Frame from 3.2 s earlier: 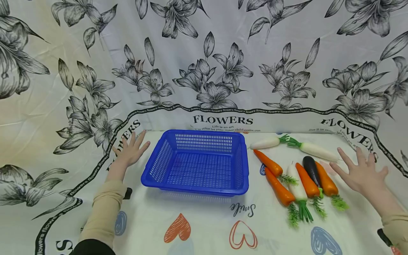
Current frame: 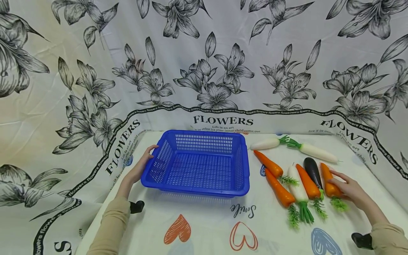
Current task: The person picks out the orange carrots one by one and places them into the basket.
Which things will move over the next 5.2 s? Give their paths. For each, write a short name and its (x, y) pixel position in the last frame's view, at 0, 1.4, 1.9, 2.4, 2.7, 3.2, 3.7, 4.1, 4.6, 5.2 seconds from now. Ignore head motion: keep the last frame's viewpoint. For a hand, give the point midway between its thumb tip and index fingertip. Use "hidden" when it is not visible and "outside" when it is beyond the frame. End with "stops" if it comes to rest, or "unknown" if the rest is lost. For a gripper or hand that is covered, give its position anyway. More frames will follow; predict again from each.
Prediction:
orange carrot with green leaves: (330, 181) (329, 174) (320, 170) (307, 166) (297, 164) (286, 159) (274, 161) (264, 159) (251, 156) (233, 153)
right hand: (329, 174) (329, 166) (321, 163) (307, 159) (297, 157) (287, 154) (274, 155) (264, 153) (251, 150) (234, 147)

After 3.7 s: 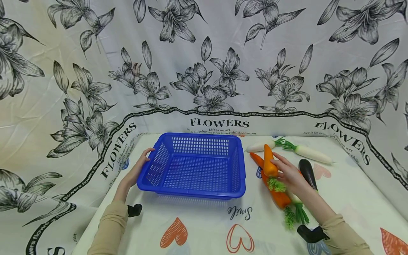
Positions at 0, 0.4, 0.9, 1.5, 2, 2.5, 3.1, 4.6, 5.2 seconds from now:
orange carrot with green leaves: (270, 163) (260, 161) (246, 158) (229, 155) (219, 159) (212, 166) (208, 171) (201, 171) (201, 170)
right hand: (270, 157) (260, 155) (247, 152) (230, 149) (218, 154) (211, 159) (204, 167) (202, 169) (203, 164)

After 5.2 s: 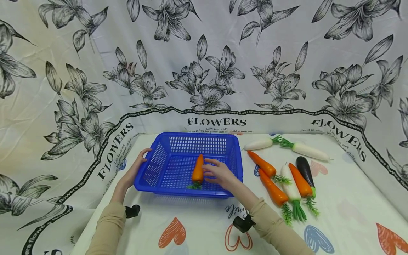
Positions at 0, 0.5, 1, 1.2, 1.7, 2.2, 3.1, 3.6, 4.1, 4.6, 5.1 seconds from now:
orange carrot with green leaves: (273, 190) (273, 190) (273, 190) (273, 190) (273, 190) (273, 190) (268, 191) (268, 190) (268, 190) (268, 191) (266, 195)
right hand: (200, 163) (206, 166) (216, 164) (225, 164) (248, 164) (264, 174) (260, 192) (258, 192) (259, 192) (259, 193) (258, 195)

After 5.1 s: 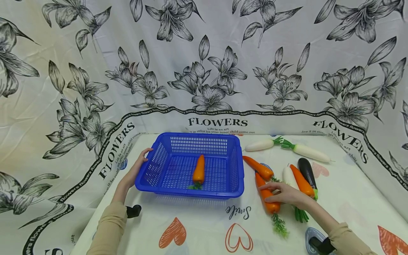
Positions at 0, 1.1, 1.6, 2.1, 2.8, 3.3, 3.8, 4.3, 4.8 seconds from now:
orange carrot with green leaves: (268, 196) (268, 188) (264, 183) (259, 176) (245, 167) (236, 162) (228, 158) (219, 159) (216, 164)
right hand: (259, 196) (260, 184) (257, 179) (254, 172) (240, 161) (233, 156) (224, 154) (213, 154) (208, 160)

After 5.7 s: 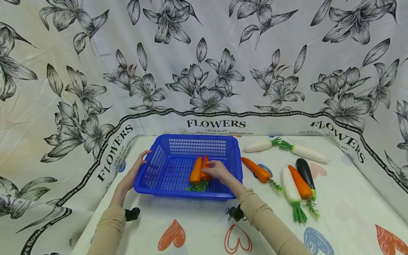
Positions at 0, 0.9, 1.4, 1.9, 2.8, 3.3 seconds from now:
orange carrot with green leaves: (196, 171) (192, 171) (187, 171) stops
right hand: (199, 169) (199, 175) (196, 177) (197, 176) (198, 170) (198, 169)

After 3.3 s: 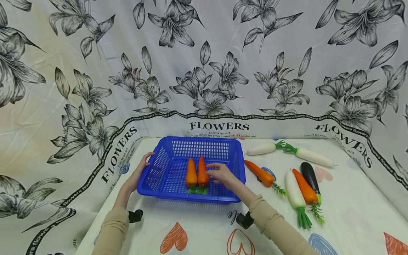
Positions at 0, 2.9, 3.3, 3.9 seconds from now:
right hand: (201, 172) (260, 156) (262, 163) (258, 175)

